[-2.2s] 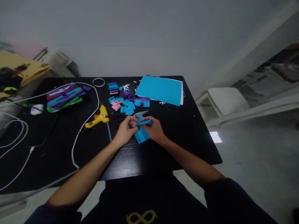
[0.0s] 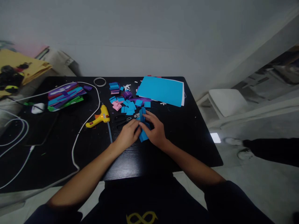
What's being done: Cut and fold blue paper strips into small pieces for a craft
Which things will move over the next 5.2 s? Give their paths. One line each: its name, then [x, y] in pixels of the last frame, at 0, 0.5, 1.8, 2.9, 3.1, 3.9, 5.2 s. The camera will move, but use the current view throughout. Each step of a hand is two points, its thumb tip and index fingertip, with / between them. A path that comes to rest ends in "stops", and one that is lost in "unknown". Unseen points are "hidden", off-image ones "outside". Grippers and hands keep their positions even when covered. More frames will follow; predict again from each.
left hand: [141, 127]/[143, 127] [139, 127]/[142, 123] [139, 123]/[138, 122] [139, 122]/[138, 121] [139, 122]/[138, 122] [140, 124]/[137, 119] [138, 125]/[140, 119]
right hand: [142, 123]/[141, 115] [141, 125]/[139, 125] [142, 124]/[141, 124] [142, 124]/[140, 122] [142, 123]/[141, 123] [142, 126]/[137, 123] [142, 123]/[143, 119]

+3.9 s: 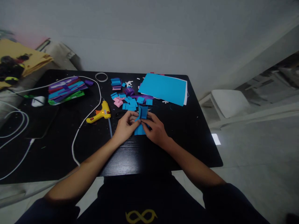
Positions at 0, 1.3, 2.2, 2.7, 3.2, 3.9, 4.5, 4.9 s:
creased blue paper piece: [141, 121] [143, 127] [143, 128] [144, 128] [146, 126] [144, 128] stops
right hand: [143, 123]/[138, 120] [143, 120]/[144, 117] stops

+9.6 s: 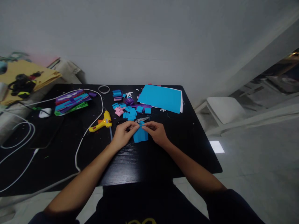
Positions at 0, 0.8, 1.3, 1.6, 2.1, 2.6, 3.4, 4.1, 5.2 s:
right hand: [142, 128]/[142, 126] [142, 127]/[142, 126] [143, 126]/[143, 126] [144, 125]/[143, 126] [147, 122]/[144, 127] [143, 126]/[143, 127] [143, 127]/[143, 128] [146, 124]/[145, 125] [141, 128]/[142, 128]

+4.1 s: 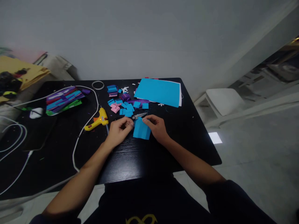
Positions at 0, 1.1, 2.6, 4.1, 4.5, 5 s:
creased blue paper piece: [142, 129] [137, 131] [133, 127] [140, 126] stops
left hand: [133, 124]/[133, 126] [135, 122]/[135, 124] [128, 117]/[127, 118] [135, 123]/[135, 122] [134, 126]/[137, 126] [135, 124]/[135, 124]
right hand: [143, 120]/[143, 121] [139, 124]/[140, 124] [143, 122]/[144, 124] [143, 123]/[145, 122] [144, 121]/[150, 120] [140, 125]/[144, 116]

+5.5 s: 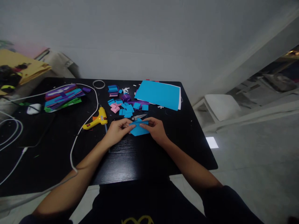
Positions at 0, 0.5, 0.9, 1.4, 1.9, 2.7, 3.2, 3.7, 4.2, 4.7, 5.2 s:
creased blue paper piece: [139, 128] [138, 128] [139, 128] [138, 124] [136, 117] [138, 118] [139, 119] [138, 118] [139, 123] [140, 123] [139, 125]
left hand: [136, 126]/[134, 127] [135, 125]/[133, 126] [136, 125]/[134, 126] [133, 122]/[134, 121] [132, 124]/[132, 119] [135, 124]/[132, 123] [136, 124]/[129, 121] [136, 123]/[126, 116] [139, 128]/[134, 118] [136, 125]/[134, 118] [137, 125]/[133, 122]
right hand: [139, 125]/[142, 122] [140, 125]/[144, 115] [139, 125]/[140, 122] [142, 123]/[143, 122] [139, 127]/[140, 117] [141, 124]/[141, 124] [140, 124]/[150, 118] [144, 119]/[151, 114] [139, 124]/[142, 117] [141, 124]/[144, 118] [140, 124]/[144, 122]

